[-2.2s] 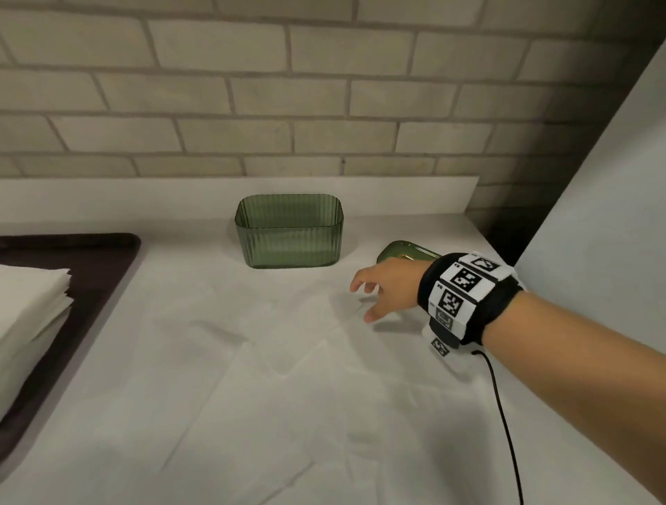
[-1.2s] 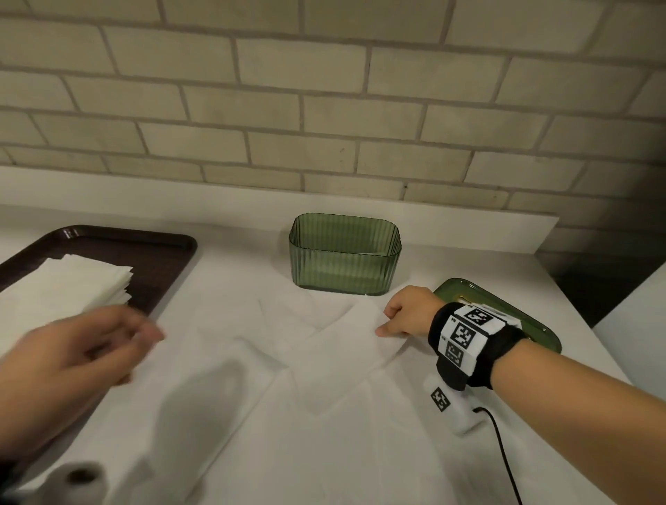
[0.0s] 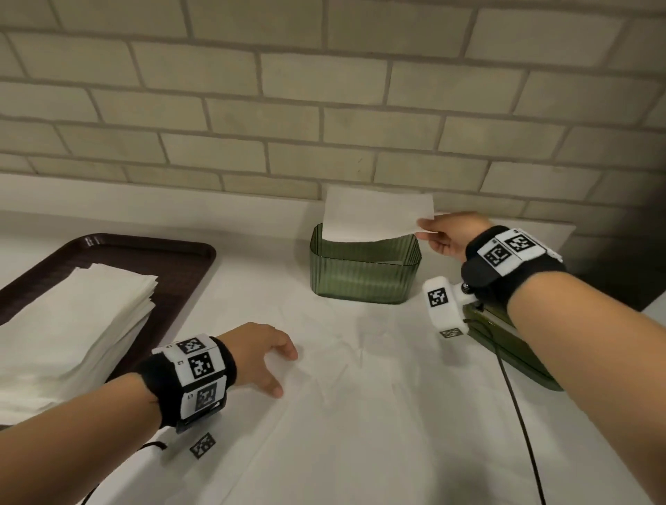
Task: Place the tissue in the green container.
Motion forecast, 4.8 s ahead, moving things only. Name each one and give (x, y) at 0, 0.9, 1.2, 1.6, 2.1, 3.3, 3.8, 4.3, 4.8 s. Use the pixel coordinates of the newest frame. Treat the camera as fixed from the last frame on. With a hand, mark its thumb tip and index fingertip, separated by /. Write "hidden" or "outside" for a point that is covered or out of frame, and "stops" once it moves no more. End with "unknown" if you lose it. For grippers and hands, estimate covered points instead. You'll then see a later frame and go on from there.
white folded tissue: (377, 214) (375, 251) (355, 237) (390, 254) hidden hidden hidden hidden hidden
white folded tissue: (245, 432) (269, 344) (279, 276) (328, 218) (370, 246) (356, 252) (385, 260) (386, 258) (352, 259)
white folded tissue: hidden hidden hidden hidden (457, 383) (452, 372) (464, 346) (472, 297) (407, 192)
left hand: (286, 392)/(299, 354) (287, 292)/(281, 288) (285, 213)/(275, 220) (290, 189)/(287, 186) (328, 219)/(320, 227) (326, 231)/(319, 232) (360, 269)/(361, 257) (361, 264)/(344, 266) (328, 206)/(320, 213)
right hand: (420, 220)/(429, 217) (384, 246)/(400, 247) (380, 231)/(389, 232) (402, 246)/(417, 246) (435, 338)/(436, 339) (444, 361)/(439, 350) (448, 313)/(444, 314) (466, 268)/(458, 276) (433, 184)/(433, 177)

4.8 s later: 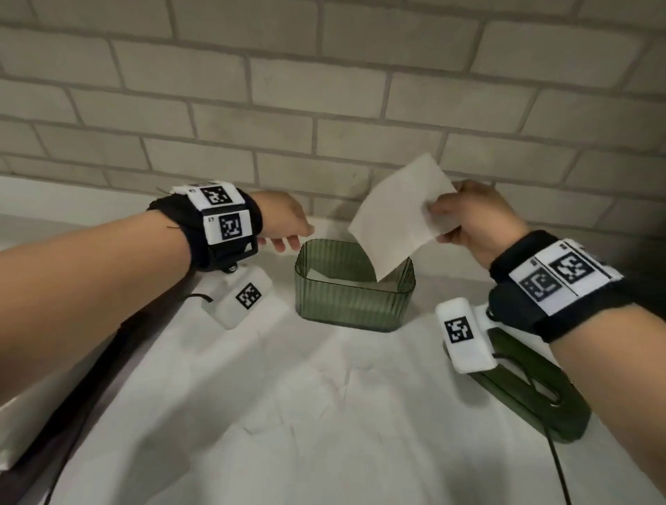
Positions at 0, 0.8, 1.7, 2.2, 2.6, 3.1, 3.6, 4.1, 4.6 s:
white folded tissue: (403, 216) (350, 273) (327, 284) hidden hidden hidden hidden hidden hidden
white folded tissue: hidden (226, 383) (230, 376) (306, 259) (357, 243) (355, 266) (359, 286) hidden hidden
white folded tissue: hidden hidden hidden hidden (338, 486) (342, 469) (377, 431) (399, 300) (459, 235)
left hand: (316, 226)/(308, 232) (239, 360)/(231, 323) (241, 330)/(233, 324) (285, 205)/(285, 200) (316, 222)/(310, 223) (325, 241)/(310, 260) (322, 286)/(317, 272) (340, 278)/(332, 281) (376, 274)/(354, 270)
right hand: (432, 208)/(432, 201) (386, 273)/(404, 258) (363, 291)/(355, 298) (349, 430)/(347, 407) (326, 435)/(337, 418) (336, 422)/(335, 408) (386, 360)/(379, 361) (431, 264)/(433, 270) (507, 230)/(498, 227)

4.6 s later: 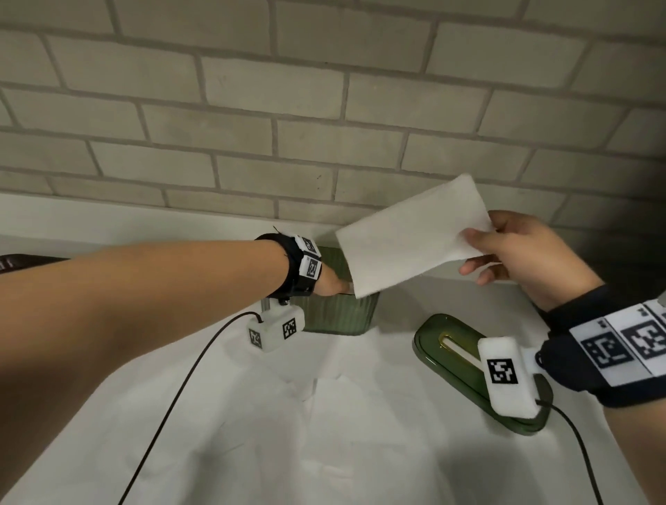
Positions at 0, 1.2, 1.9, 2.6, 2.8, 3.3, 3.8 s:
white folded tissue: (416, 235) (387, 240) (313, 260) (296, 289) (296, 289) (296, 289) hidden
white folded tissue: hidden hidden hidden (250, 392) (250, 392) (234, 362) (320, 252)
left hand: (342, 277)/(321, 274) (358, 273)/(335, 271) (217, 353)/(213, 316) (228, 404)/(214, 357) (223, 401)/(219, 353) (223, 337)/(208, 341) (274, 229)/(269, 239)
right hand: (464, 228)/(455, 226) (419, 245)/(410, 244) (351, 263)/(344, 257) (323, 312)/(317, 323) (286, 367)/(289, 356) (243, 342)/(264, 349) (362, 253)/(355, 245)

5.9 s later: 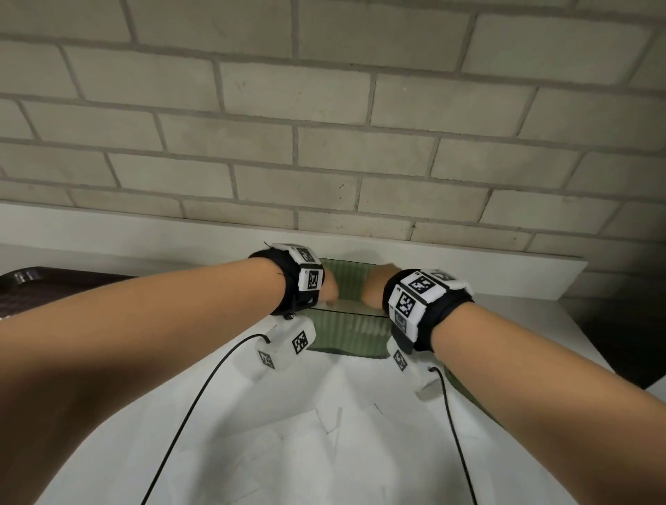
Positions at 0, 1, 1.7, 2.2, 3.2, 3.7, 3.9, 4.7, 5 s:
white folded tissue: hidden (262, 471) (253, 431) (307, 358) (344, 295) (350, 332) stops
white folded tissue: hidden (366, 444) (366, 444) (366, 444) (366, 444) (366, 444) (366, 444) (374, 439) (382, 397)
left hand: (331, 300)/(325, 295) (253, 449)/(247, 419) (254, 377)/(245, 377) (309, 285)/(301, 274) (317, 275)/(306, 253) (302, 273)/(299, 268) (311, 329)/(298, 326) (354, 388)/(359, 385) (341, 313)/(347, 315)
right hand: (374, 302)/(384, 301) (382, 479)/(390, 425) (376, 437)/(385, 400) (366, 289)/(359, 284) (381, 276)/(380, 266) (388, 284)/(388, 287) (408, 379)/(401, 364) (447, 490)/(459, 452) (455, 484)/(457, 448)

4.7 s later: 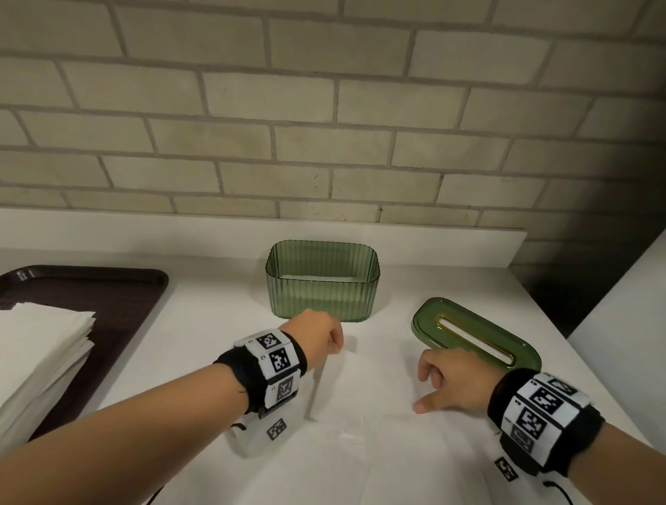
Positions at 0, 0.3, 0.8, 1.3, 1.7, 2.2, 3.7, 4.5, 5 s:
white folded tissue: (354, 383) (358, 345) (323, 256) (321, 270) (317, 274) (317, 274) hidden hidden hidden
white folded tissue: hidden hidden (355, 389) (355, 389) (355, 389) (363, 326) (290, 267) (285, 277) (318, 278)
left hand: (335, 341)/(339, 340) (320, 278)/(325, 281) (286, 220)/(284, 226) (287, 254)/(285, 254) (292, 239)/(292, 239) (268, 237)/(268, 241) (306, 422)/(317, 377) stops
right hand: (411, 410)/(421, 383) (416, 403)/(419, 380) (382, 394)/(383, 374) (378, 395)/(379, 370) (378, 394)/(374, 376) (399, 292)/(398, 296) (308, 272)/(299, 260) (290, 284)/(298, 285) (346, 249)/(344, 252)

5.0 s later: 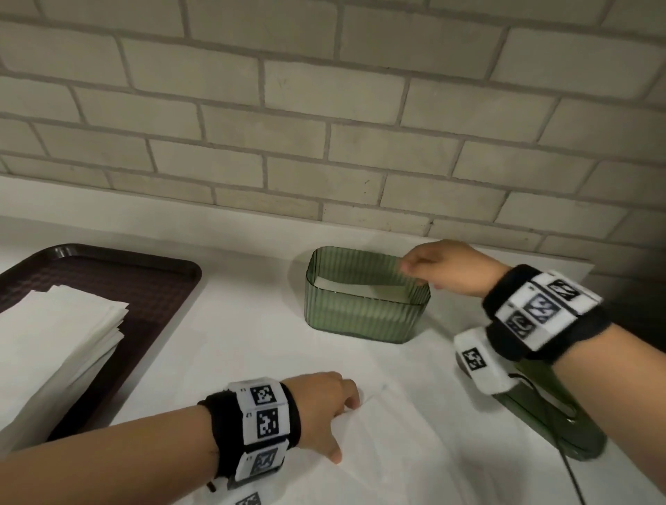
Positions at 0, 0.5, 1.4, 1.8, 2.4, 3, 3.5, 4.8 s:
white folded tissue: (375, 443) (366, 466) (387, 256) (382, 274) (371, 277) (365, 273) (369, 254) (346, 290)
white folded tissue: hidden (409, 451) (409, 451) (409, 451) (409, 451) (411, 442) (407, 444) (456, 250)
left hand: (345, 455)/(358, 402) (347, 444)/(351, 422) (339, 219)/(338, 218) (335, 262)/(329, 261) (329, 273)/(320, 264) (349, 251)/(337, 239) (352, 227)/(327, 220) (320, 303)/(314, 303)
right hand: (399, 266)/(394, 267) (423, 452)/(424, 423) (430, 421)/(443, 429) (431, 422)/(447, 431) (430, 423)/(446, 432) (431, 430)/(437, 431) (434, 433)/(429, 424) (504, 230)/(499, 229)

